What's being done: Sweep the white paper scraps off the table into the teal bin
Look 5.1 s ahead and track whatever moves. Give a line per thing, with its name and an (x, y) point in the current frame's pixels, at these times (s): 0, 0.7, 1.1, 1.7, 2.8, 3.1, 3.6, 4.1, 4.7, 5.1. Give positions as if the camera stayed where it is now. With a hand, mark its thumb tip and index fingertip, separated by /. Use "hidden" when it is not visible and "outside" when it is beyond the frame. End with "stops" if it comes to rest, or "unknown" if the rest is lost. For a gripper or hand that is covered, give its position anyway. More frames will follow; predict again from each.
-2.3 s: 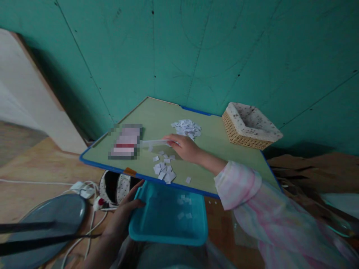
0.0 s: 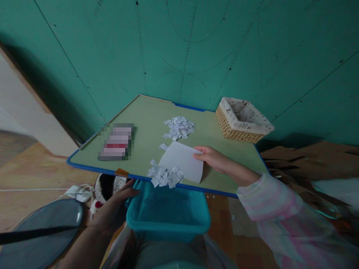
white scraper card: (182, 161) (178, 179) (184, 151) (180, 117) (174, 167) (195, 158) (190, 173) (186, 147) (198, 132) (197, 145)
teal plastic bin: (169, 211) (169, 210) (170, 210) (171, 210) (173, 211) (175, 211) (178, 212) (173, 211) stops
pile of white paper scraps: (179, 128) (179, 128) (179, 128) (179, 129) (177, 147) (177, 147) (177, 147) (177, 147) (177, 147) (176, 154)
left hand: (140, 192)/(140, 177) (141, 191)/(143, 175) (140, 192)/(143, 175) (142, 191)/(140, 176) (144, 195)/(143, 179) (146, 194)/(146, 178) (149, 194)/(148, 178) (144, 196)/(143, 180) (145, 195)/(144, 177) (146, 194)/(145, 177)
right hand: (193, 157)/(187, 153) (193, 176)/(185, 172) (201, 153)/(195, 147) (190, 118)/(185, 114) (195, 160)/(186, 164) (214, 157)/(206, 154) (204, 167)/(198, 166) (198, 147)/(192, 141) (206, 130)/(203, 128) (205, 143)/(202, 142)

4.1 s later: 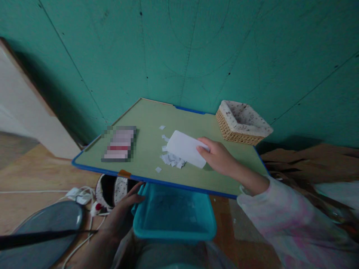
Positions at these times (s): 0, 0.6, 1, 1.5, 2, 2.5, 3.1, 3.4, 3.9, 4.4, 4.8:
white scraper card: (187, 149) (199, 134) (198, 147) (200, 149) (199, 153) (189, 152) (196, 154) (190, 174) (175, 196) (200, 139) (185, 128)
teal plastic bin: (174, 213) (175, 212) (176, 211) (175, 211) (176, 211) (174, 212) (179, 212) (180, 213) (180, 214) (174, 214) (166, 212)
left hand: (146, 197)/(145, 181) (147, 196)/(146, 179) (148, 195)/(146, 179) (147, 195)/(145, 179) (147, 196)/(146, 180) (145, 195)/(145, 180) (150, 197)/(148, 181) (152, 197)/(153, 179) (154, 197)/(155, 179) (147, 197)/(147, 181) (138, 196)/(139, 180)
right hand: (199, 148)/(193, 143) (207, 132)/(204, 130) (206, 146)/(203, 144) (209, 148)/(206, 146) (206, 152)/(203, 150) (197, 154)/(195, 150) (205, 156)/(202, 152) (201, 174)/(198, 168) (197, 204)/(191, 202) (212, 144)/(210, 140) (192, 128)/(189, 124)

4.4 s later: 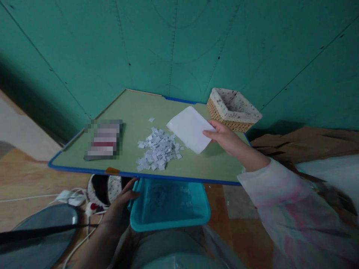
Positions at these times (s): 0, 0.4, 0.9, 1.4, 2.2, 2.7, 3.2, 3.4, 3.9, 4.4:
white scraper card: (191, 129) (175, 119) (161, 138) (157, 148) (168, 156) (194, 136) (175, 155) (174, 157) (169, 158) (165, 166)
teal plastic bin: (169, 205) (161, 204) (159, 203) (159, 205) (161, 204) (165, 209) (175, 213) (174, 214) (163, 211) (168, 213)
pile of white paper scraps: (159, 149) (159, 149) (157, 163) (157, 168) (168, 170) (167, 168) (166, 169) (165, 169) (161, 172) (159, 176)
left hand: (140, 192)/(139, 177) (130, 192)/(130, 176) (128, 188)/(130, 173) (127, 184)/(129, 173) (134, 177)/(137, 172) (137, 170)/(147, 174) (150, 175)/(154, 175) (148, 176)/(154, 177) (138, 178)/(144, 177) (143, 175)/(151, 176)
right hand: (203, 133)/(201, 129) (182, 118)/(179, 115) (171, 136)/(166, 131) (174, 147)/(166, 142) (186, 147)/(179, 149) (205, 141)/(202, 135) (194, 165)/(187, 161) (193, 167)/(185, 163) (189, 168)/(181, 164) (187, 177)/(179, 173)

